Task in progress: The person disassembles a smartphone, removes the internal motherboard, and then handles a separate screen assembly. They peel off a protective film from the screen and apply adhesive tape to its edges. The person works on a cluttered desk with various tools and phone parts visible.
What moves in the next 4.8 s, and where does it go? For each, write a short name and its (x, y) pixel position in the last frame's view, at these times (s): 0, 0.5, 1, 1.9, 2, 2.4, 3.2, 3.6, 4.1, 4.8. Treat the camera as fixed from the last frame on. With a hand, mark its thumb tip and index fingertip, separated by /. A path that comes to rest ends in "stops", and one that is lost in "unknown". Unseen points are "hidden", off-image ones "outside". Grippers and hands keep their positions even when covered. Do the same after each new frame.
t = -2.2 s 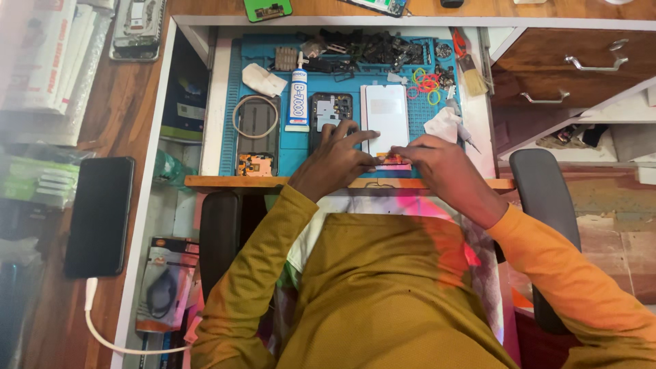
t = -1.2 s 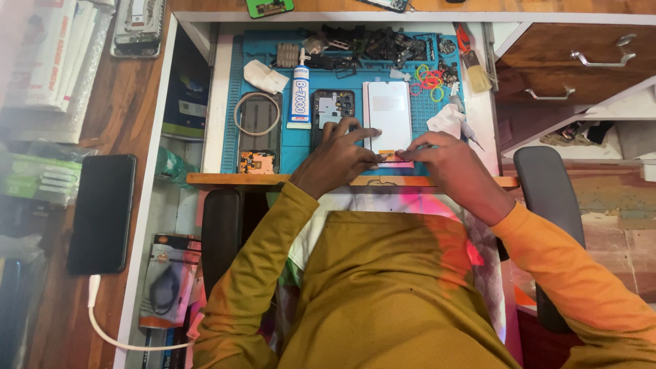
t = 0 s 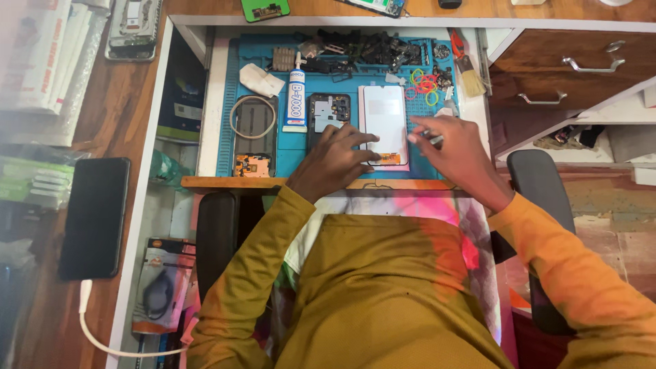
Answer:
white phone screen assembly with orange flex cable: (385, 125) (385, 126) (385, 126) (400, 133) (399, 144) (398, 145) (384, 143) stops
thin white adhesive tape roll: (615, 2) (615, 2) (615, 2) (615, 2) (615, 2) (615, 2) (511, 16) (390, 115) (383, 132) (400, 117)
pale pink protective sheet: (383, 129) (383, 129) (383, 129) (398, 138) (398, 148) (400, 150) (389, 148) stops
small thin metal tool: (434, 139) (420, 103) hidden hidden hidden hidden hidden hidden hidden hidden
left hand: (371, 172)/(376, 161) (302, 109)/(312, 94) (314, 115)/(326, 106) (342, 132)/(344, 117) (349, 137)/(350, 118) (375, 177)/(374, 124) (389, 125)/(391, 87) (371, 122)/(362, 76) (360, 119)/(370, 102) (380, 147)/(377, 95)
right hand: (412, 137)/(412, 117) (402, 104)/(405, 87) (433, 78)/(442, 94) (413, 167)/(391, 86) (413, 172)/(380, 98) (440, 105)/(441, 60) (545, 52)/(550, 39) (427, 113)/(421, 89) (398, 148)/(383, 143) (391, 157)/(391, 144)

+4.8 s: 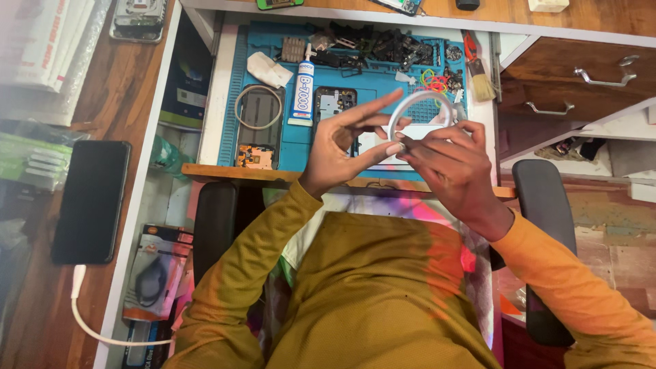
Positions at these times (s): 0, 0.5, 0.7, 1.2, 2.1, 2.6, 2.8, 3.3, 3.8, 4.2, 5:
white phone screen assembly with orange flex cable: (398, 147) (398, 147) (398, 147) (398, 147) (398, 147) (398, 147) (398, 147) (398, 147) (403, 146) (403, 145) (397, 116)
thin white adhesive tape roll: (422, 120) (415, 136) (430, 141) (429, 177) (424, 186) (427, 176) (428, 175) (423, 143) (412, 147) (411, 145) (410, 133)
left hand: (396, 149)/(397, 95) (382, 127)/(392, 111) (388, 150)/(394, 142) (403, 161)/(411, 148) (389, 149)/(392, 142) (396, 175)/(396, 165) (390, 161)/(393, 154) (376, 135)/(375, 130) (366, 145)/(360, 127) (370, 150)/(358, 126) (371, 148)/(358, 116)
right hand: (405, 160)/(406, 146) (438, 143)/(447, 120) (446, 144)/(444, 130) (435, 151)/(433, 99) (411, 161)/(405, 157) (428, 146)/(422, 139) (422, 147)/(415, 136) (399, 140)/(397, 134) (386, 132)/(386, 125) (385, 129)/(385, 122) (384, 123)/(382, 116)

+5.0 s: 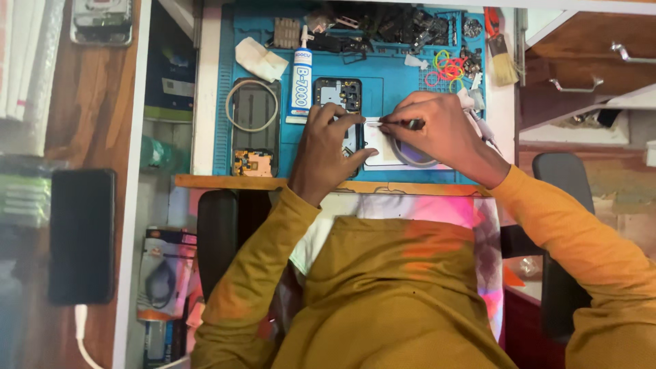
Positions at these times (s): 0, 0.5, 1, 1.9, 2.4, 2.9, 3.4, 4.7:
white phone screen assembly with orange flex cable: (407, 145) (406, 134) (405, 127) (403, 129) (399, 133) (397, 134) (397, 134) (408, 152)
thin white adhesive tape roll: (417, 145) (416, 142) (415, 140) (414, 142) (418, 144) (419, 147) (419, 148) (438, 166)
left hand: (373, 156)/(360, 120) (372, 152)/(362, 116) (371, 147)/(361, 114) (371, 147)/(367, 121) (369, 147)/(364, 127) (368, 146)/(362, 130) (368, 145)/(362, 129) (380, 172)/(377, 137)
right hand: (389, 129)/(387, 121) (390, 126)/(389, 118) (388, 125)/(387, 119) (387, 128)/(385, 123) (388, 137)/(385, 126) (393, 143)/(392, 133) (394, 143)/(392, 133) (403, 156)/(399, 140)

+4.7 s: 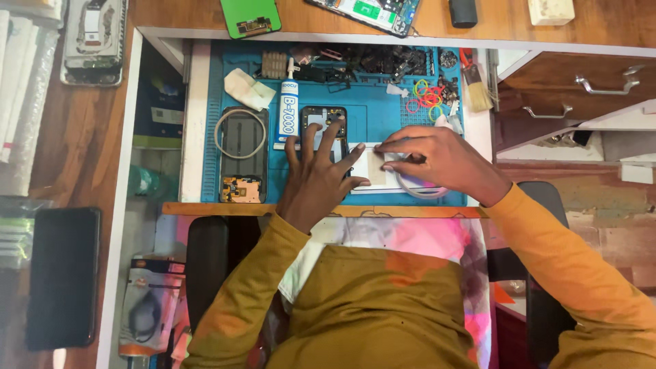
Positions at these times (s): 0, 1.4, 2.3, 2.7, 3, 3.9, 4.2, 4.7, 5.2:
white phone screen assembly with orange flex cable: (392, 168) (417, 178) (409, 179) (409, 177) (409, 177) (412, 179) (408, 176) (403, 177) (403, 176)
thin white adhesive tape roll: (422, 177) (447, 190) (451, 187) (452, 184) (451, 183) (452, 187) (456, 184) (459, 184) (462, 184)
left hand: (366, 185)/(361, 151) (387, 213)/(381, 155) (386, 203)/(388, 153) (386, 202)/(388, 153) (385, 204)/(387, 151) (385, 207)/(377, 145) (392, 206)/(391, 155) (388, 205)/(398, 155) (391, 205)/(391, 154)
right hand: (388, 170)/(382, 153) (413, 174)/(405, 165) (418, 178)/(411, 164) (420, 176)/(409, 163) (419, 175)/(407, 162) (421, 180)/(412, 169) (426, 177)/(419, 164) (429, 178)/(420, 162) (434, 177)/(420, 163)

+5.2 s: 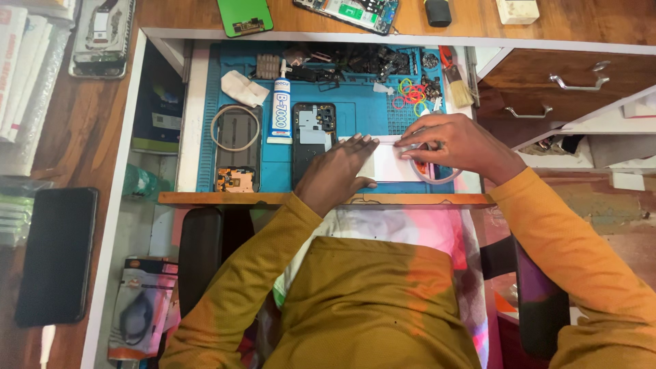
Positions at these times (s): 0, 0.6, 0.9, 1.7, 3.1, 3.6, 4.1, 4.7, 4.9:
thin white adhesive tape roll: (436, 162) (440, 162) (457, 162) (459, 164) (477, 169) (476, 166) (474, 172) stops
left hand: (375, 188)/(373, 142) (375, 188)/(375, 142) (375, 187)/(375, 141) (376, 187)/(374, 141) (411, 183)/(407, 140) (413, 182)/(419, 138) (405, 156)/(414, 136) (429, 156)/(425, 151) (426, 154)/(424, 151)
right hand: (410, 157)/(397, 146) (413, 156)/(400, 147) (424, 151)/(416, 142) (425, 159)/(417, 144) (446, 165)/(432, 146) (442, 155)/(433, 142) (439, 153)/(438, 136) (444, 162)/(440, 152) (443, 160)/(441, 150)

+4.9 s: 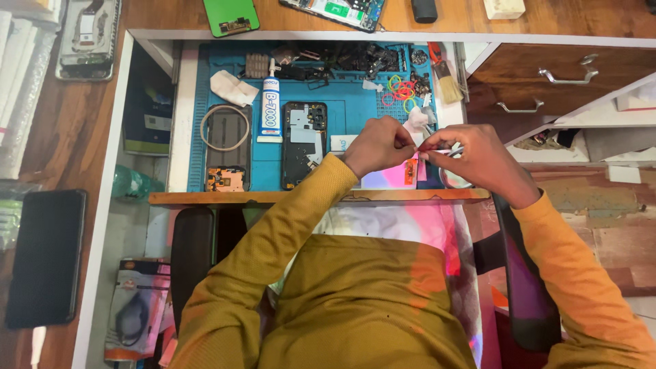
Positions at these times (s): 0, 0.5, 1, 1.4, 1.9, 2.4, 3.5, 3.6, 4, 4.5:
white phone screen assembly with orange flex cable: (375, 169) (375, 168) (374, 165) (376, 164) (376, 158) (396, 130) (361, 138) (363, 140) (369, 156) (373, 158)
thin white adhesive tape roll: (458, 168) (455, 168) (452, 168) (449, 168) (447, 169) (443, 157) (453, 144) (453, 144) (459, 144) (451, 140)
left hand: (412, 150)/(410, 148) (410, 147)/(407, 145) (405, 140)/(404, 139) (406, 136)/(404, 135) (404, 125)/(404, 123) (384, 84)/(391, 80) (364, 132)/(331, 92) (370, 139)/(333, 94) (363, 185)/(351, 114) (371, 186)/(351, 141)
right hand: (427, 156)/(425, 146) (424, 151)/(427, 141) (419, 145)/(423, 137) (418, 139)/(422, 132) (429, 130)/(434, 124) (440, 125)/(443, 98) (432, 136)/(428, 119) (435, 131)/(433, 118) (435, 128)/(435, 119) (443, 119)/(439, 107)

